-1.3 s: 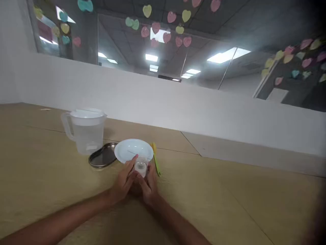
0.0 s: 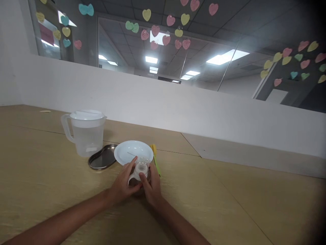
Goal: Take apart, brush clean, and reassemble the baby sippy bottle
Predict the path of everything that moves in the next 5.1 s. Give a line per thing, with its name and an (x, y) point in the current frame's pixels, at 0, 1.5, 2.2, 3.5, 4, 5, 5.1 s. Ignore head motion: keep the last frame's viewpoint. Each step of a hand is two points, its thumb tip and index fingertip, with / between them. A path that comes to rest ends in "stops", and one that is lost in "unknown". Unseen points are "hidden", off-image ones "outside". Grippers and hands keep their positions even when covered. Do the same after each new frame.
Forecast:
clear bottle cap: (142, 165) hidden (131, 154) stops
white screw collar ring: (141, 171) (142, 172) (141, 171) (143, 175) (143, 172) (169, 156) (171, 155)
clear silicone nipple: hidden (143, 165) (143, 164) (144, 167) (144, 170) (176, 152) (177, 152)
right hand: (141, 172)/(141, 166) (154, 159)/(151, 154) (148, 166)/(147, 160) (139, 176)/(142, 166) (146, 176)/(147, 157) (163, 154)/(166, 147) (164, 153)/(168, 147)

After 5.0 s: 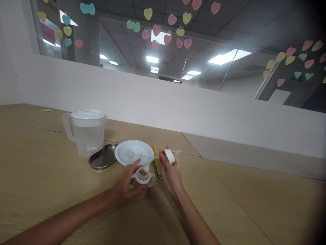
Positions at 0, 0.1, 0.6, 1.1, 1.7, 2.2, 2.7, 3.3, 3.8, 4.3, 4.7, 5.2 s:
white screw collar ring: (170, 156) (171, 156) (157, 160) (153, 160) (149, 159) (147, 158) (146, 159) (146, 162) (145, 159) (150, 155) (152, 155) (155, 155)
clear silicone nipple: (176, 152) (178, 152) (163, 157) (155, 160) (150, 160) (149, 156) (150, 157) (151, 159) (152, 156) (156, 154) (158, 160) (157, 159)
weighted straw with disc: (155, 158) (155, 156) (149, 161) hidden hidden hidden hidden hidden hidden hidden hidden hidden
right hand: (163, 154)/(166, 147) (164, 153)/(168, 147) (150, 159)/(156, 154) (149, 159)/(152, 153) (146, 163)/(151, 153) (146, 161)/(148, 154) unknown

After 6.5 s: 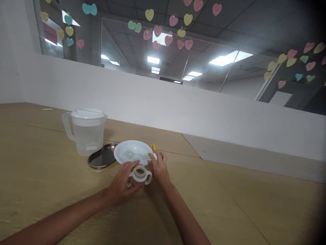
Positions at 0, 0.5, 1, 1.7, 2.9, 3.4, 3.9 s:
white screw collar ring: (153, 157) (152, 160) (151, 160) (151, 161) (143, 162) (141, 160) (141, 160)
left hand: (140, 182)/(140, 162) (141, 182)/(140, 162) (141, 183)/(141, 164) (141, 183)/(141, 165) (141, 183)/(141, 164) (94, 140)/(88, 131) unknown
right hand: (150, 160)/(148, 154) (149, 160)/(150, 153) (151, 161)/(147, 157) (148, 161)/(148, 158) (147, 162)/(142, 158) (148, 162)/(146, 158) (149, 162)/(148, 157)

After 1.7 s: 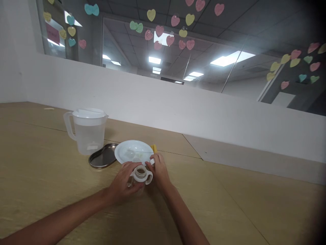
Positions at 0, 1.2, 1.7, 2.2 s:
white screw collar ring: (152, 161) (144, 162) (142, 160) (142, 160)
left hand: (141, 183)/(142, 165) (141, 183)/(141, 165) (96, 140)/(89, 131) unknown
right hand: (148, 161)/(149, 158) (148, 162)/(142, 158) (149, 162)/(146, 158) (149, 162)/(148, 157)

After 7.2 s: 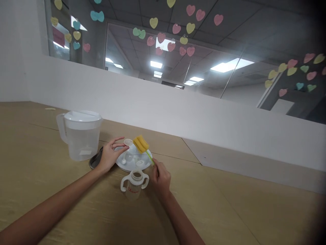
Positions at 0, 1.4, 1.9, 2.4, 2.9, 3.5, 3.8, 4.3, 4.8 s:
clear bottle cap: (130, 159) (130, 159) (130, 159) (130, 159) (130, 159) (134, 151) (136, 147) (132, 117) (127, 116)
weighted straw with disc: (126, 150) (129, 130) (127, 134) (103, 148) (102, 156) (99, 153) stops
yellow sponge brush with green handle: (146, 150) (146, 139) (160, 137) (154, 138) (151, 141) (152, 142) (154, 141) (148, 127) (144, 128)
left hand: (129, 147)/(124, 137) (142, 127)/(140, 116) (136, 131)/(137, 117) (106, 143)/(113, 138) (107, 150)/(111, 147) (129, 158)/(133, 151) (135, 152)/(135, 144) (133, 115)/(134, 115) (131, 121)/(125, 110)
right hand: (155, 167)/(151, 160) (160, 146)/(165, 159) (172, 144)/(180, 157) (167, 145)/(172, 157) (163, 145)/(163, 155) (163, 145)/(161, 151) (166, 146)/(164, 150) (157, 136)/(154, 140) (155, 135)/(152, 140)

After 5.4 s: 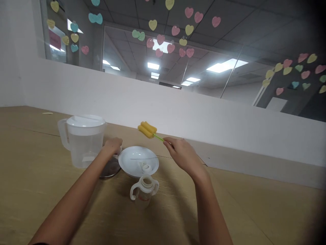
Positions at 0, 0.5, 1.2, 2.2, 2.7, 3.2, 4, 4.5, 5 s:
clear bottle cap: (122, 149) (116, 162) stops
clear silicone nipple: (142, 165) (142, 165) hidden (140, 125) (141, 124) (119, 145) (110, 164) stops
yellow sponge brush with green handle: (154, 134) (154, 136) (153, 137) (154, 126) (156, 129) (163, 132) (162, 134) stops
left hand: (114, 154)/(120, 146) (116, 156)/(123, 149) (140, 164)/(141, 162) (141, 121)/(141, 125) (141, 118)/(140, 130) (120, 145)/(119, 142) (111, 167)/(111, 161) (125, 156)/(123, 154) (138, 170)/(139, 166)
right hand: (166, 141)/(165, 150) (166, 142)/(164, 150) (165, 143)/(162, 148) (168, 138)/(162, 142) (170, 139)/(164, 146) (178, 141)/(175, 150) (177, 141)/(171, 146) (177, 142)/(172, 148) (176, 142)/(170, 145)

